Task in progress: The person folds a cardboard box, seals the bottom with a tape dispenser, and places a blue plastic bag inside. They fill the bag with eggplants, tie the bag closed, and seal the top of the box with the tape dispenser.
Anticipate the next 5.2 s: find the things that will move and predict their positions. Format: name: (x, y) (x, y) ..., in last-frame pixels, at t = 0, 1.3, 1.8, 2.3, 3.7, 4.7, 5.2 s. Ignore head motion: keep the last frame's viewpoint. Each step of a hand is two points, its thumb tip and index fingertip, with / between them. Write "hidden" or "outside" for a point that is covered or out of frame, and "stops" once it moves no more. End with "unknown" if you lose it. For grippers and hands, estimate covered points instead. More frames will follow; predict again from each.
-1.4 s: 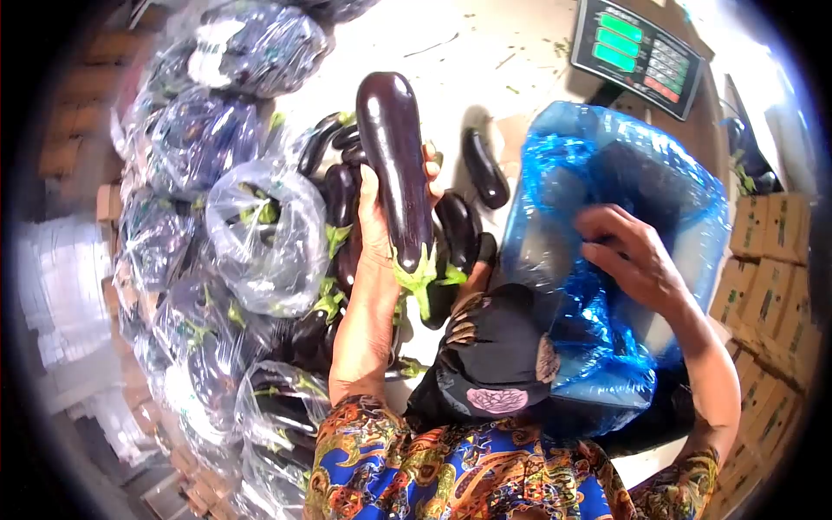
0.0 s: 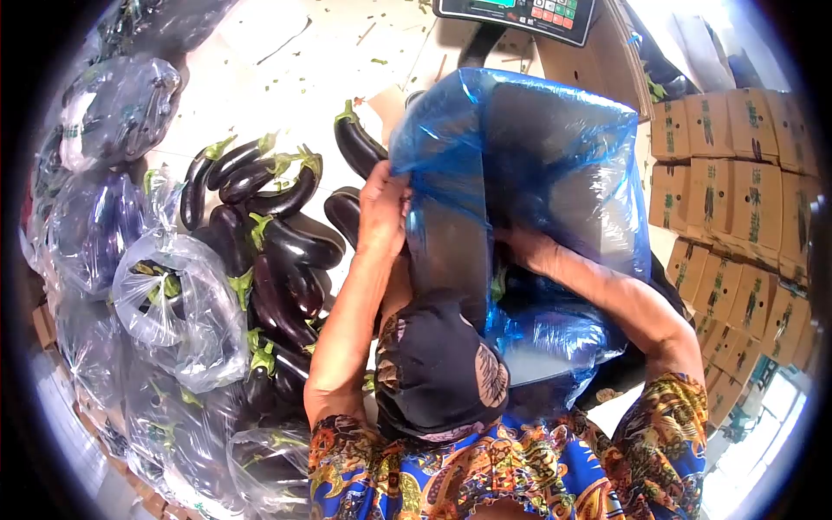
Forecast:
blue plastic bag: (526, 221) (535, 239) (534, 227) (533, 230) (544, 225) (559, 231) (526, 221)
open cardboard box: (526, 240) (526, 240) (526, 240) (526, 240) (526, 240) (546, 242) (523, 233)
long glossy eggplant: (511, 266) (543, 233) hidden hidden (516, 228) stops
slightly curved eggplant: (360, 146) (360, 146) (360, 146) (360, 146) (349, 122) (611, 174) (427, 165)
left hand: (405, 172)/(411, 162) (408, 194)/(413, 198) (427, 212)/(423, 218) (358, 190)/(359, 185) (219, 68)/(314, 55) (522, 90)/(518, 90) (427, 247)/(339, 100)
right hand: (483, 223)/(481, 201) (530, 234)/(525, 230) (494, 276)/(486, 263) (496, 279)/(491, 257) (618, 127)/(628, 97) (588, 155)/(598, 130) (589, 155)/(591, 132)

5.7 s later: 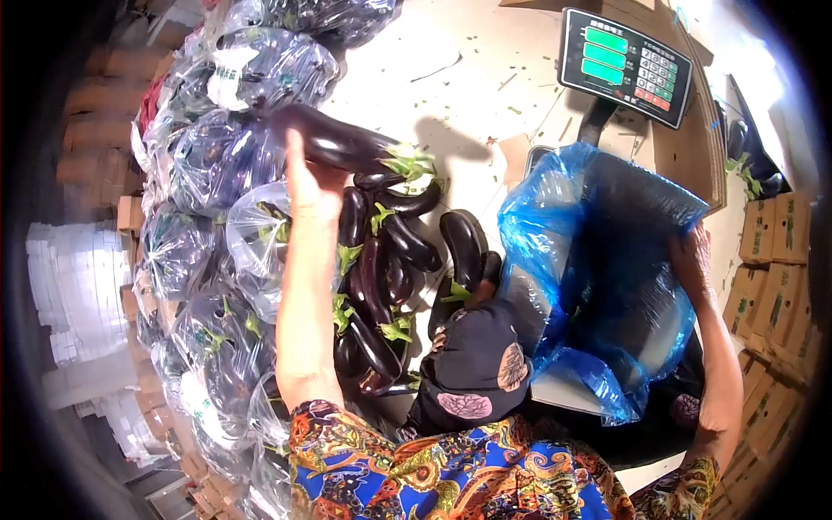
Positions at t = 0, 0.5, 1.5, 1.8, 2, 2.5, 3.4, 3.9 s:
blue plastic bag: (601, 273) (609, 280) (600, 286) (615, 296) (598, 275) (606, 274) (605, 274) (601, 290)
open cardboard box: (601, 286) (613, 298) (601, 301) (603, 305) (594, 293) (587, 289) (600, 302) (600, 302)
slightly curved eggplant: (345, 143) (359, 181) (354, 160) stops
thick dark eggplant: (463, 244) (463, 244) (446, 229) (619, 255) (648, 292) (589, 336) (612, 315) (615, 328)
left hand: (292, 131)/(317, 124) (337, 167)/(343, 184) (442, 265)/(423, 226) (618, 274)/(597, 238) (661, 308)/(644, 279) (612, 335)/(593, 307) (623, 308)/(622, 281) (638, 304)/(633, 281)
right hand: (673, 236)/(679, 216) (687, 246)/(694, 232) (671, 237)/(684, 226) (663, 227)/(671, 223) (663, 225)/(669, 223) (663, 229)/(669, 217) (592, 379)/(599, 375) (586, 465)/(576, 458)

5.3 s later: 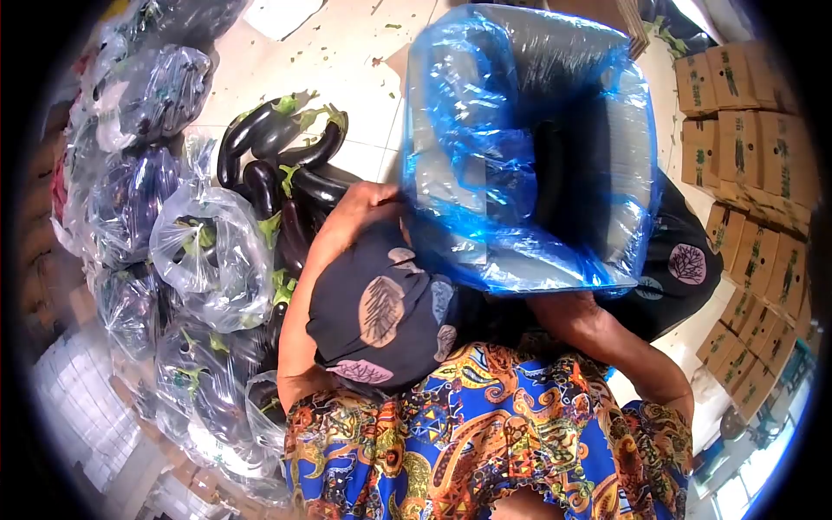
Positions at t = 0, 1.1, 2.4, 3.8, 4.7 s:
blue plastic bag: (526, 156) (547, 136) (547, 162) (547, 162) (524, 133)
long scarred eggplant: hidden (322, 310) (289, 326) (684, 226) (549, 154)
left hand: (404, 213)/(406, 220) (421, 205)/(424, 206) (251, 372)/(310, 291) (467, 110)/(458, 98) (417, 142)/(409, 150)
right hand: (530, 287)/(519, 262) (555, 309)/(543, 291) (555, 198)/(550, 191) (705, 192)/(671, 190) (523, 124)/(520, 119)

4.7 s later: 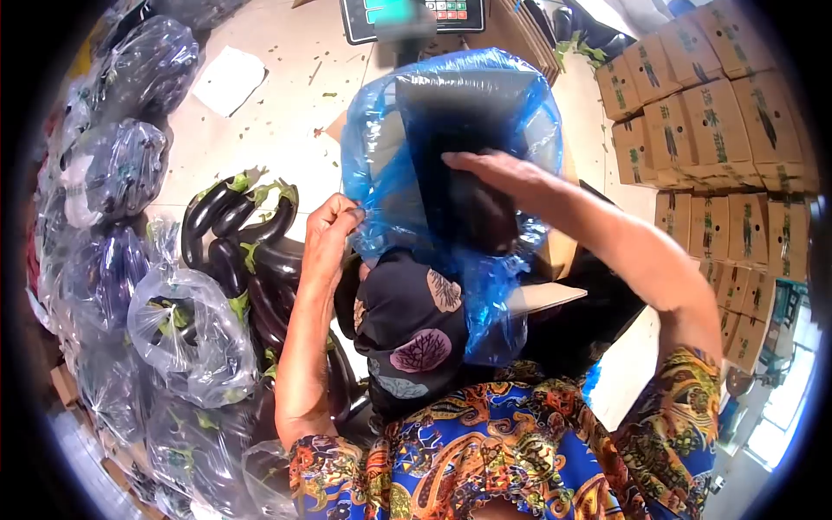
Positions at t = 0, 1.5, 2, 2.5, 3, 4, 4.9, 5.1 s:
blue plastic bag: (452, 188) (504, 192) (485, 196) (485, 199) (490, 186) (487, 187) (479, 204) (476, 209)
long scarred eggplant: (478, 201) (467, 219) (446, 228) (448, 212) (449, 203) (465, 231) stops
left hand: (361, 212)/(355, 221) (393, 195)/(393, 173) (435, 265)/(472, 241) (445, 264)/(480, 254) (453, 267)/(478, 250) (440, 158)/(425, 146) (466, 170)/(460, 151) (449, 150)/(451, 141)
right hand: (452, 179)/(451, 173) (617, 202)/(607, 197) (603, 190)/(596, 186) (627, 185)/(629, 177) (525, 260)/(514, 251) (480, 252)/(476, 220) (502, 250)/(495, 249) (509, 250)/(500, 249)

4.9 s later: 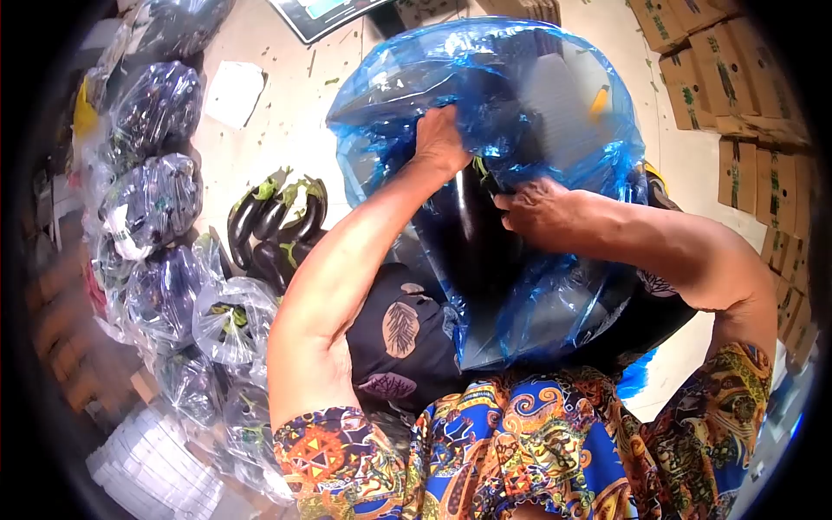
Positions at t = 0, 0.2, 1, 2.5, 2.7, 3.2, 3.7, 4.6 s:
blue plastic bag: (491, 182) (486, 190) (483, 198) (503, 182) (522, 178) (488, 186) (480, 192) (488, 193)
long purple eggplant: hidden hidden (280, 320) (263, 272) (328, 259) (477, 213) (487, 171) (487, 171)
left hand: (476, 141)/(467, 120) (451, 124)/(454, 111) (318, 265)/(319, 248) (212, 258)/(254, 211) (287, 200)/(352, 201) (479, 127)/(481, 143) (496, 212)/(504, 192) (344, 261)/(342, 243)
right hand: (524, 231)/(518, 228) (530, 231)/(523, 228) (533, 246)/(519, 238) (525, 183)/(507, 175) (540, 184)/(521, 172) (560, 265)/(562, 267) (522, 233)/(512, 226) (509, 207)/(496, 193)

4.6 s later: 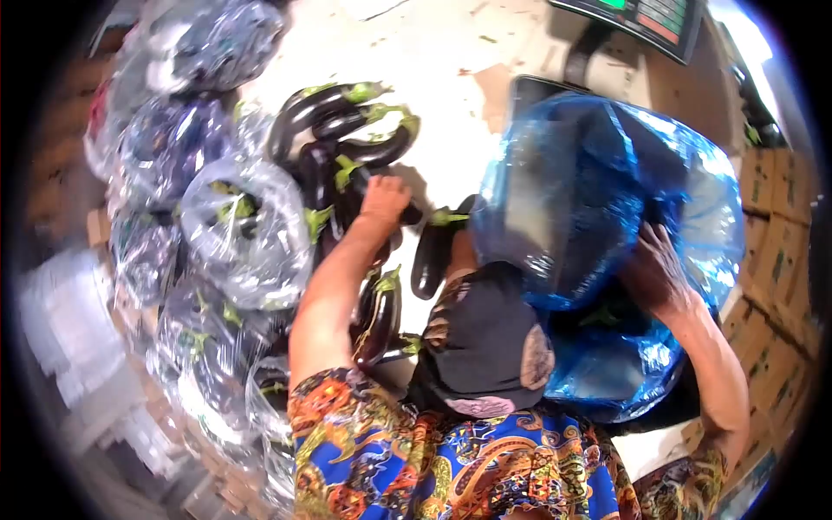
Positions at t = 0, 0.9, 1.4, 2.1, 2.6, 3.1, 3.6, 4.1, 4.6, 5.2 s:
blue plastic bag: (608, 247) (626, 242) (617, 251) (604, 229) (604, 238) (607, 239) (606, 232) (624, 261) (608, 260) (597, 263)
plump dark eggplant: (386, 198) (601, 235) (597, 230) hidden hidden hidden hidden hidden hidden hidden
short dark eggplant: (316, 175) (316, 175) (316, 175) (316, 175) (316, 175) (333, 180) (333, 194) (333, 194) hidden hidden
plump purple eggplant: hidden hidden hidden (359, 217) (359, 217) (359, 217) (348, 207) (440, 261) (687, 357) (645, 426)
left hand: (395, 212)/(402, 193) (629, 205)/(597, 179) (608, 211)/(610, 166) (348, 174)/(335, 149) (350, 157)/(326, 128) (346, 182)/(317, 173) (387, 228)/(358, 201) (413, 242)/(389, 207) (644, 141)/(621, 119) (572, 299)/(556, 219)
right hand: (618, 269)/(615, 252) (654, 239)/(650, 212) (619, 263)/(611, 243) (622, 270)/(615, 245) (623, 271)/(622, 252) (636, 266)/(630, 236) (634, 258)/(628, 234) (633, 321)/(622, 292) (607, 287)/(595, 270) (625, 279)/(605, 248)

